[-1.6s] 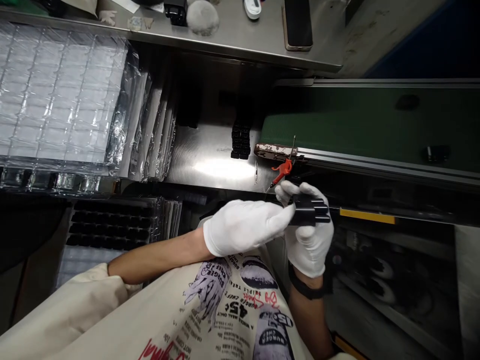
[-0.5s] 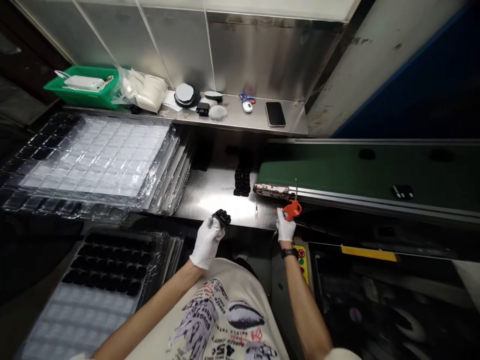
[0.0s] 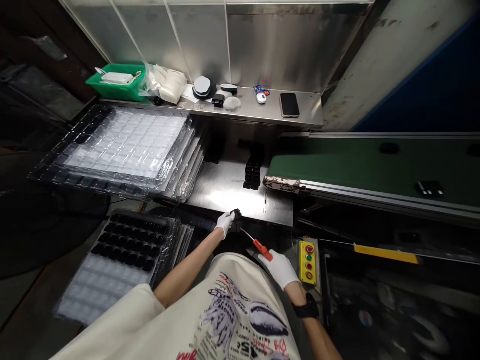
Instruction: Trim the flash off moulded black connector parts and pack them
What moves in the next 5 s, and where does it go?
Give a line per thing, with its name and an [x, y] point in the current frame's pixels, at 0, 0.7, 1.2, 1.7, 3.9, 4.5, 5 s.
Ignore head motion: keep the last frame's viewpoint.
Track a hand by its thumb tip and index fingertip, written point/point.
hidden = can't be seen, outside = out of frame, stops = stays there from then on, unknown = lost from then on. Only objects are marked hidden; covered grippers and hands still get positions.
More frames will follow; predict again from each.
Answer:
red air blow gun: [262, 249] [256, 244] [252, 245] [255, 246] [285, 195] stops
black moulded connector: [235, 218] [230, 228] [229, 230] [228, 233] hidden [214, 204] [253, 190]
left hand: [236, 212]/[235, 215] [232, 224]/[230, 225] stops
right hand: [261, 256]/[266, 262] [258, 253]/[262, 256] [254, 252]/[258, 255] [257, 256]/[261, 257] [271, 239]/[274, 241] [269, 230]/[274, 232] [275, 226]/[278, 225]

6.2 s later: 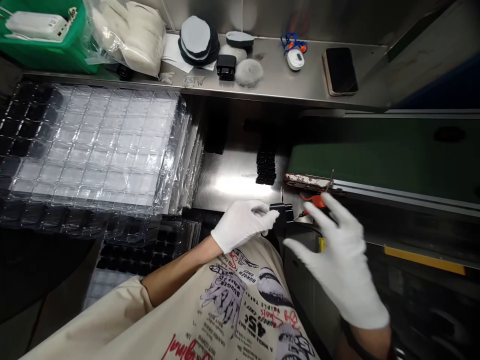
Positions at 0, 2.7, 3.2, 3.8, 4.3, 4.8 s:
black moulded connector: [281, 216] [123, 290] hidden hidden hidden hidden
black moulded connector: hidden hidden hidden [214, 158] [248, 213] [258, 225]
black moulded connector: hidden hidden hidden [223, 156] [268, 214] [285, 231]
right hand: [289, 231]/[304, 203] [235, 206]/[235, 205] [208, 156]/[210, 150] [219, 156]/[222, 158] [263, 204]/[261, 197] [316, 221]/[284, 201]

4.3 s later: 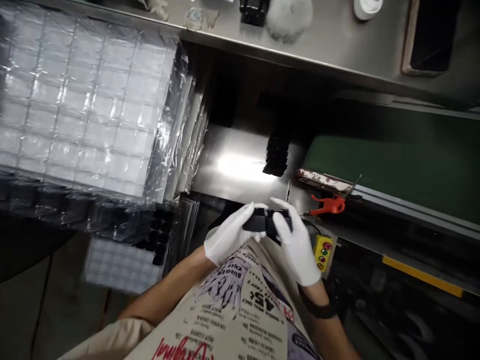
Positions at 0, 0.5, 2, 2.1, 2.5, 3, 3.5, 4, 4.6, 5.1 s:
black moulded connector: [255, 220] [270, 246] [257, 257] [258, 255] [261, 261] [269, 256] [274, 261] [277, 272] [281, 281] [278, 275]
black moulded connector: [278, 224] [300, 255] [309, 268] [308, 275] [308, 274] [308, 274] [316, 271] [317, 281] [319, 299] [342, 345]
left hand: [256, 202]/[273, 211] [258, 210]/[294, 228] [266, 232]/[289, 245] [259, 220]/[289, 248] [265, 230]/[292, 244] [261, 227]/[295, 239] [271, 233]/[300, 243] [268, 243]/[300, 246] [275, 263]/[299, 246] unknown
right hand: [275, 212]/[272, 200] [351, 261]/[302, 215] [325, 254]/[297, 238] [309, 262]/[300, 245] [294, 263]/[301, 250] [330, 249]/[304, 244] [358, 258]/[312, 240] [361, 273]/[310, 246] [346, 316]/[319, 260] outside/[345, 288]

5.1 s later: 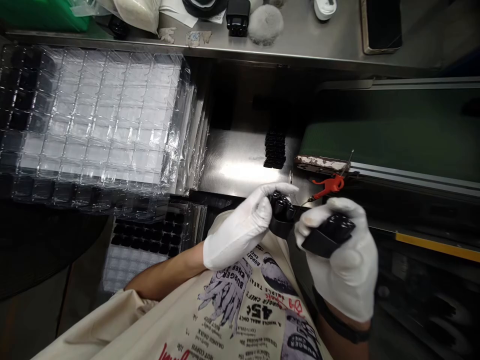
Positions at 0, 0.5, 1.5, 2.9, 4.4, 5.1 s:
black moulded connector: [329, 235] [322, 242] [330, 241] [316, 223] [306, 213] [311, 219]
right hand: [343, 252]/[330, 204] [289, 258]/[317, 217] [304, 247]/[323, 213] [353, 204]/[315, 200] [319, 217]/[310, 191] [316, 226]/[311, 195]

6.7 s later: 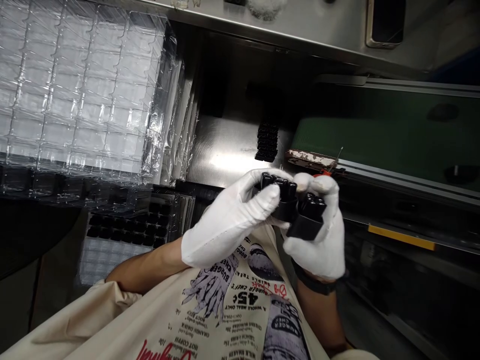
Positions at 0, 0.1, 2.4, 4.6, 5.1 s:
black moulded connector: [280, 197] [280, 197] [140, 321] hidden hidden
left hand: [293, 181]/[299, 183] [292, 180]/[299, 182] [119, 313]/[150, 299] [216, 214]/[219, 209] [296, 267]/[286, 254]
right hand: [275, 250]/[309, 192] [272, 247]/[308, 191] [255, 214]/[256, 220] unknown

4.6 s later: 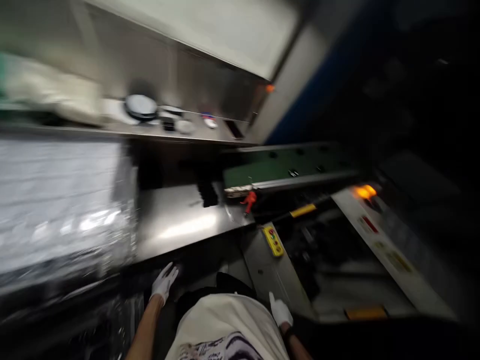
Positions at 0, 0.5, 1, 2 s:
left hand: [190, 260]/[191, 256] [274, 266]/[265, 266] [308, 288]/[300, 296] [329, 261]/[322, 263]

